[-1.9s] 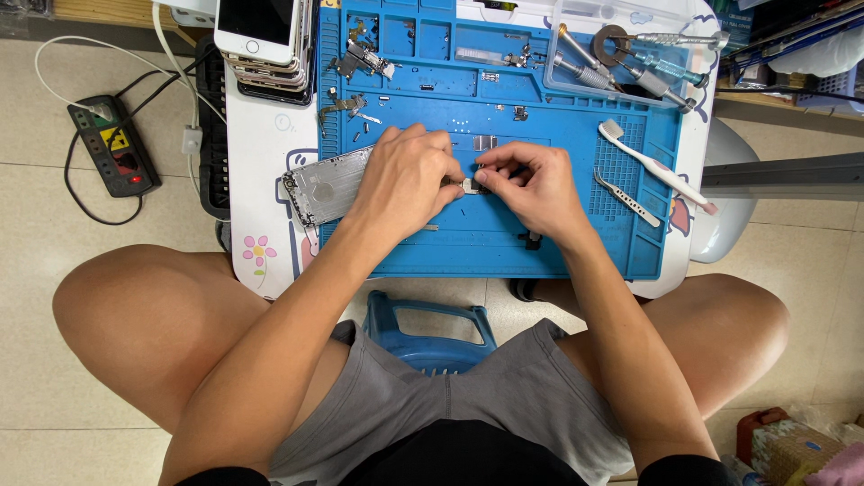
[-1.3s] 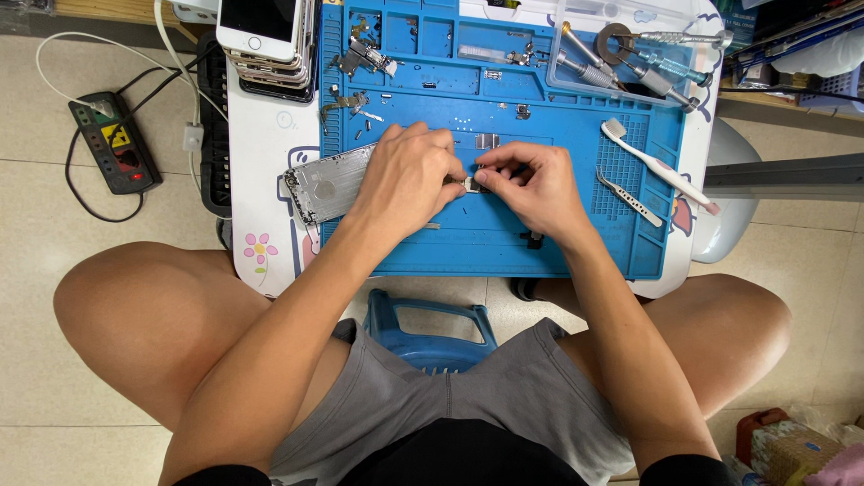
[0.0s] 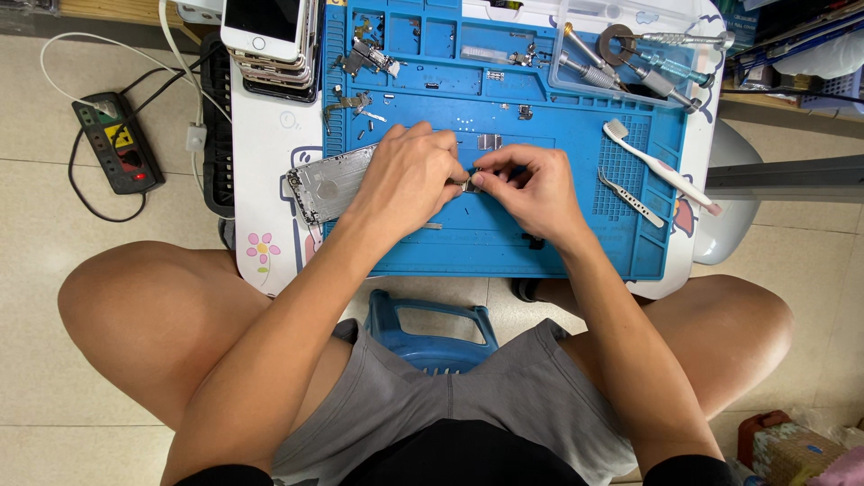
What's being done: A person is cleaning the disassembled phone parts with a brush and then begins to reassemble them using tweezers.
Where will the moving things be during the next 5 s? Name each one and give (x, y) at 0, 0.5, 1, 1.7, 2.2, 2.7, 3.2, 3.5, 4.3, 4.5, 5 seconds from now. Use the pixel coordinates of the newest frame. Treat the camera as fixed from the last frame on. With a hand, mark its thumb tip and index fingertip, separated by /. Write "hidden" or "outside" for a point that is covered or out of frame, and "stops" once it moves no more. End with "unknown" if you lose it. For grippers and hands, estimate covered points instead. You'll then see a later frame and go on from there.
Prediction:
right hand: (479, 183)/(478, 169) (478, 180)/(477, 168) (478, 181)/(476, 168) (483, 178)/(482, 165) (487, 168)/(489, 155) (484, 169)/(486, 156) (482, 168)/(483, 157) (491, 164)/(492, 151) (489, 171)/(493, 159) (479, 174)/(484, 163) (480, 170)/(480, 159)

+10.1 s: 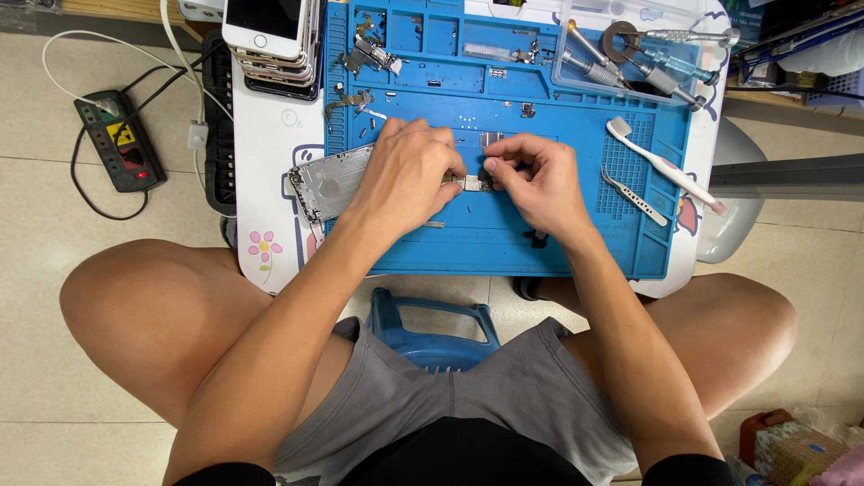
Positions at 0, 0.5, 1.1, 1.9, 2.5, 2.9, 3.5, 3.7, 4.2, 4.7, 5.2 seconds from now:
phone logic board: (471, 182) (471, 182) (472, 183) (486, 183) (485, 180) (491, 176) (477, 174) stops
small black pry blade: (483, 174) (482, 177) (483, 175) (564, 163) (554, 165) (547, 167) (493, 171) (499, 168) (518, 159) (492, 166) (487, 168)
left hand: (454, 189)/(458, 181) (455, 189)/(458, 182) (455, 189)/(458, 182) (466, 188)/(466, 191) (462, 181)/(464, 186) (472, 178)/(474, 185) (463, 182)/(464, 174) (475, 196)/(473, 174) (473, 179)/(473, 183) (462, 192)/(464, 176) (458, 181)/(466, 174)
right hand: (492, 165)/(487, 155) (491, 170)/(485, 161) (492, 169)/(487, 158) (578, 152)/(583, 146) (568, 157)/(574, 150) (559, 159)/(565, 154) (499, 168)/(496, 161) (504, 166)/(503, 160) (534, 151)/(533, 147) (504, 161)/(499, 154) (496, 161)/(489, 150)

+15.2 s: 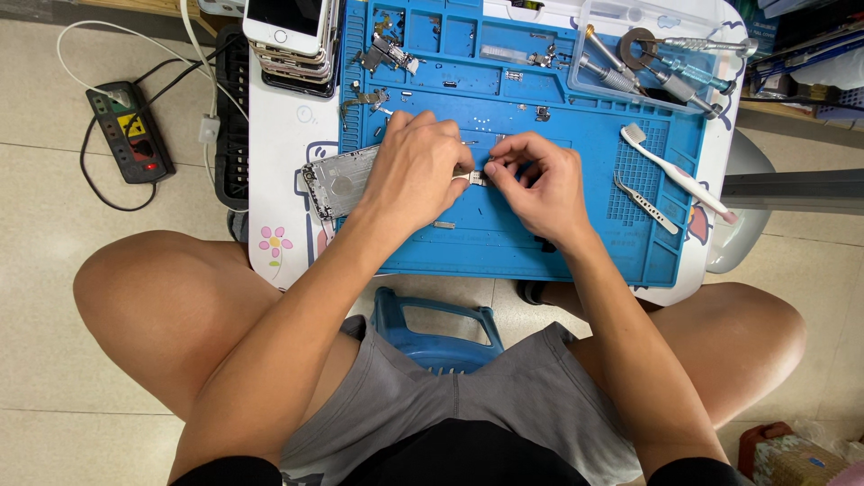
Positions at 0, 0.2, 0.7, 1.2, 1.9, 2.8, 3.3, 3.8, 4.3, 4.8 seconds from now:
right hand: (491, 167)/(495, 156) (492, 167)/(494, 157) (494, 165)/(496, 153) (492, 167)/(492, 157) (493, 167)/(493, 155) (500, 162)/(501, 150) (506, 176)/(513, 171) (511, 175)/(519, 176) (505, 179)/(513, 178) (514, 176)/(525, 173)

